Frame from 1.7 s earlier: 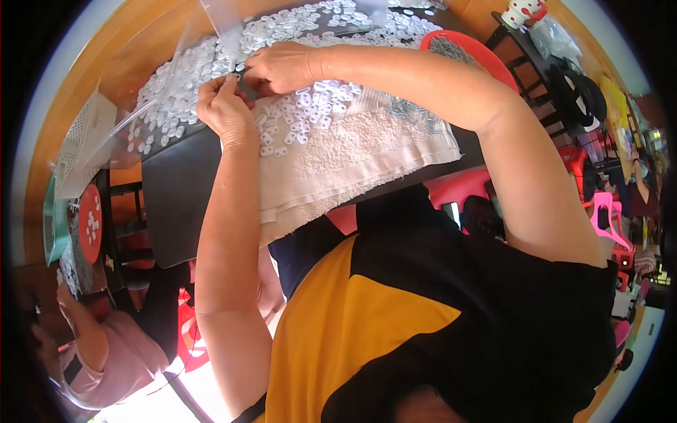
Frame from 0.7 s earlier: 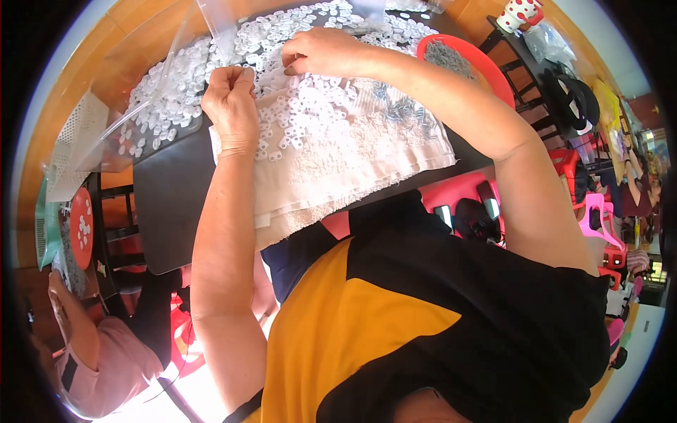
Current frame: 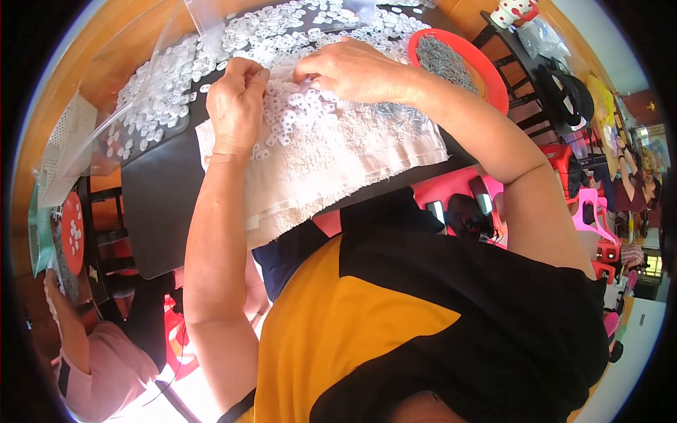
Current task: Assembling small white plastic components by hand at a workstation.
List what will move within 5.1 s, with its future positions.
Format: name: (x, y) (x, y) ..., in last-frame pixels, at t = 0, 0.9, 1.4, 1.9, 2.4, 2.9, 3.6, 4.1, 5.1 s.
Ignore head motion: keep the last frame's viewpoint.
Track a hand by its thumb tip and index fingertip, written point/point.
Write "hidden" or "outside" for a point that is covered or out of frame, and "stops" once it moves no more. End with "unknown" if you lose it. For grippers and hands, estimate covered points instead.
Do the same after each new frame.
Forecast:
white oval plastic housing: hidden hidden (280, 65) (285, 67) hidden hidden (303, 80) (295, 52) (303, 53)
small metal spring clip: hidden hidden hidden hidden hidden hidden (345, 83) (294, 46) (308, 49)
left hand: (263, 73)/(258, 75) (263, 65)/(263, 69) (269, 63)/(274, 66) (274, 66)/(277, 72) (268, 67)/(273, 70) (291, 82)/(293, 84) (294, 78)/(295, 82) (290, 50)/(295, 54) (296, 51)/(298, 55)
right hand: (317, 81)/(304, 79) (338, 114)/(330, 109) (306, 60)/(297, 57) (294, 62)/(289, 57) (312, 111)/(310, 107) (371, 92)/(371, 90) (352, 82)/(350, 82) (302, 44)/(295, 42) (316, 49)/(311, 47)

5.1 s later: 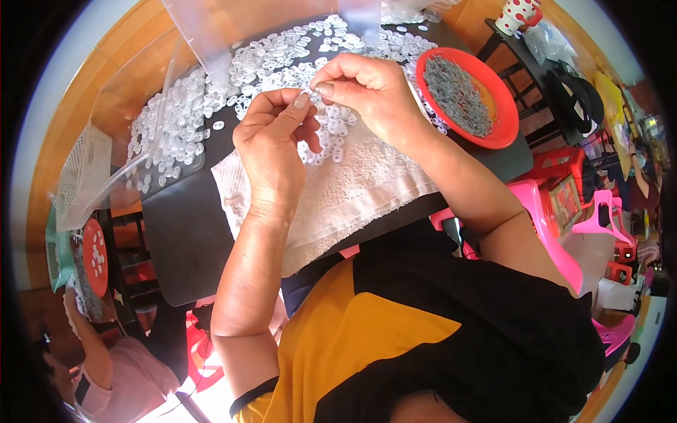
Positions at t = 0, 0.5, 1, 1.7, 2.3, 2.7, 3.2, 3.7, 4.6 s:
small metal spring clip: (313, 90) (314, 91) (312, 90) (305, 100) (307, 93) (307, 94) (307, 102) hidden hidden
right hand: (321, 90)/(316, 87) (321, 91)/(316, 88) (322, 91)/(317, 89) (311, 100)/(309, 101) (316, 92)/(313, 92) (320, 92)/(318, 89) (320, 100)/(318, 100) (317, 84)/(314, 87) (315, 97)/(317, 98)

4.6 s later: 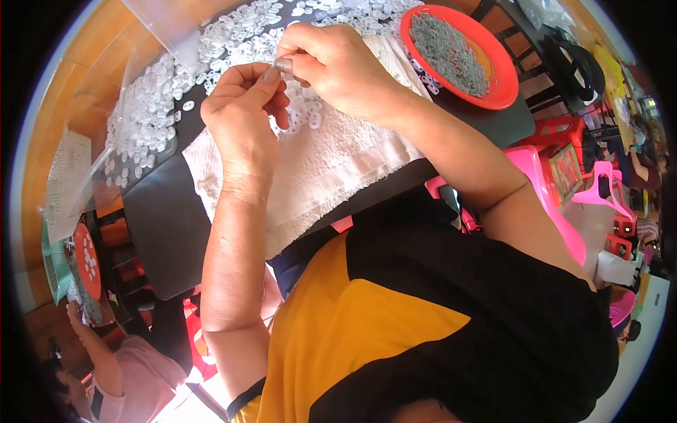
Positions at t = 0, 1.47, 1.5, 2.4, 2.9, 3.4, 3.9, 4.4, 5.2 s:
white oval plastic housing: (276, 67) (277, 59) (278, 59) (284, 58) (293, 63) (299, 68) (295, 71) (292, 83) (276, 75)
white oval plastic cover: hidden (291, 36) (291, 36) (285, 52) (293, 61) (299, 66) (295, 70) (292, 82) (276, 74)
left hand: (274, 66)/(278, 73) (267, 60)/(274, 64) (268, 59)/(275, 64) (277, 62)/(279, 63) (299, 72)/(285, 50) (308, 74)/(295, 51) (315, 78)/(294, 57) (311, 89)/(289, 76) (295, 81)/(270, 60)
right hand: (286, 60)/(288, 61) (295, 41)/(294, 42) (296, 41)/(293, 42) (296, 51)/(291, 50) (301, 49)/(299, 60) (303, 51)/(305, 69) (297, 53)/(305, 74) (295, 73)/(310, 92) (290, 50)/(289, 70)

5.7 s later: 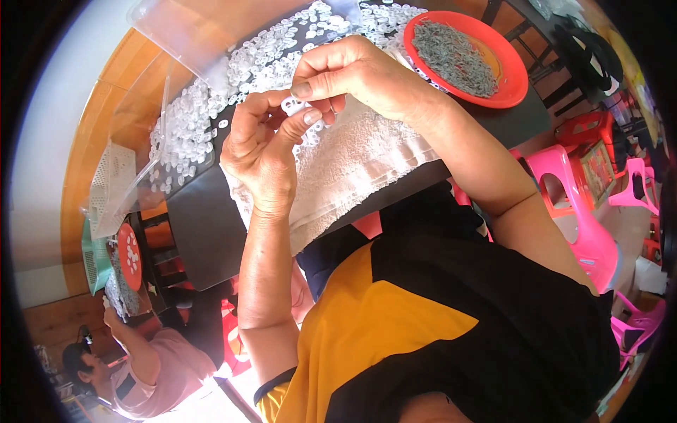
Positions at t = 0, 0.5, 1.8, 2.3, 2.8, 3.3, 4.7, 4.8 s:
white oval plastic housing: (294, 106) (302, 109) (291, 106) (298, 105) (301, 112) (296, 111) (123, 128) hidden
white oval plastic cover: (294, 105) (302, 108) (291, 105) (298, 105) (301, 112) (296, 111) (123, 128) hidden
left hand: (309, 111)/(287, 100) (313, 113)/(300, 110) (300, 112)/(289, 103) (309, 116)/(293, 95) (318, 117)/(295, 109) (318, 113)/(289, 109) (119, 130)/(112, 129) (139, 125)/(132, 119)
right hand: (295, 91)/(304, 103) (298, 88)/(309, 106) (300, 92)/(307, 112) (304, 97)/(306, 107) (305, 103)/(311, 110) (301, 97)/(303, 107) (299, 54)/(313, 68) (313, 42)/(326, 57)

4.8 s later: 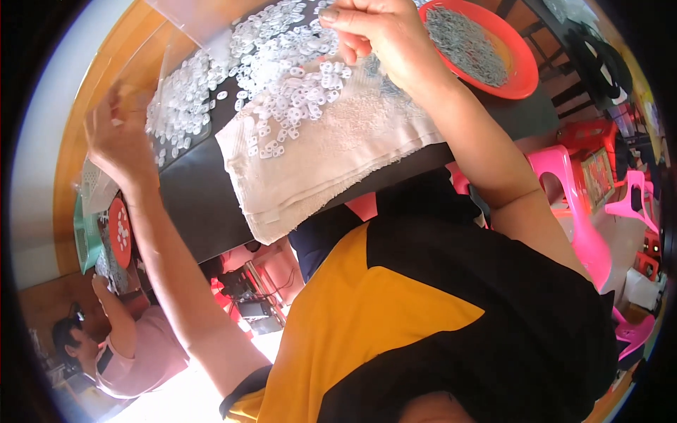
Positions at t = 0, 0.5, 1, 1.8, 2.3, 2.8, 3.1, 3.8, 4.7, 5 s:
white oval plastic housing: hidden hidden hidden hidden hidden (297, 101) (302, 79) (297, 75) stops
left hand: (132, 93)/(125, 87) (371, 95)/(370, 88) (363, 87)/(361, 82) (274, 103)/(278, 108) (276, 156)/(275, 148) (286, 103)/(291, 103) (285, 78)/(298, 78) (288, 75)/(297, 73) (285, 78)/(292, 76) (286, 78)/(290, 77)
right hand: (323, 11)/(336, 28) (329, 2)/(340, 12) (334, 13)/(338, 17) (294, 84)/(295, 80) (299, 79)/(298, 78) (293, 88)/(291, 84) (304, 70)/(303, 67) stops

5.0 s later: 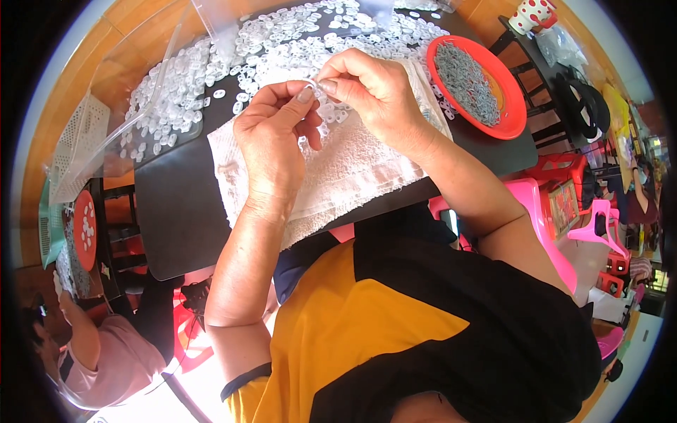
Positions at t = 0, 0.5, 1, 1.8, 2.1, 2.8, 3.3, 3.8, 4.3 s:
white oval plastic housing: (312, 87) (311, 89) (312, 91) (307, 92) (314, 92) (308, 97) (234, 80) (263, 80) (263, 78)
left hand: (305, 89)/(308, 89) (303, 91)/(306, 91) (305, 91)/(309, 94) (299, 92)/(300, 92) (306, 91)/(308, 93) (307, 98)/(308, 103) (230, 82)/(235, 83) (258, 80)/(259, 81) (258, 79)/(260, 82)
right hand: (324, 84)/(330, 81) (324, 87)/(324, 83) (324, 88)/(322, 85) (324, 80)/(322, 80) (323, 85)/(324, 85) (316, 98)/(317, 101) (333, 73)/(330, 70) (335, 104)/(326, 99) (338, 91)/(330, 90)

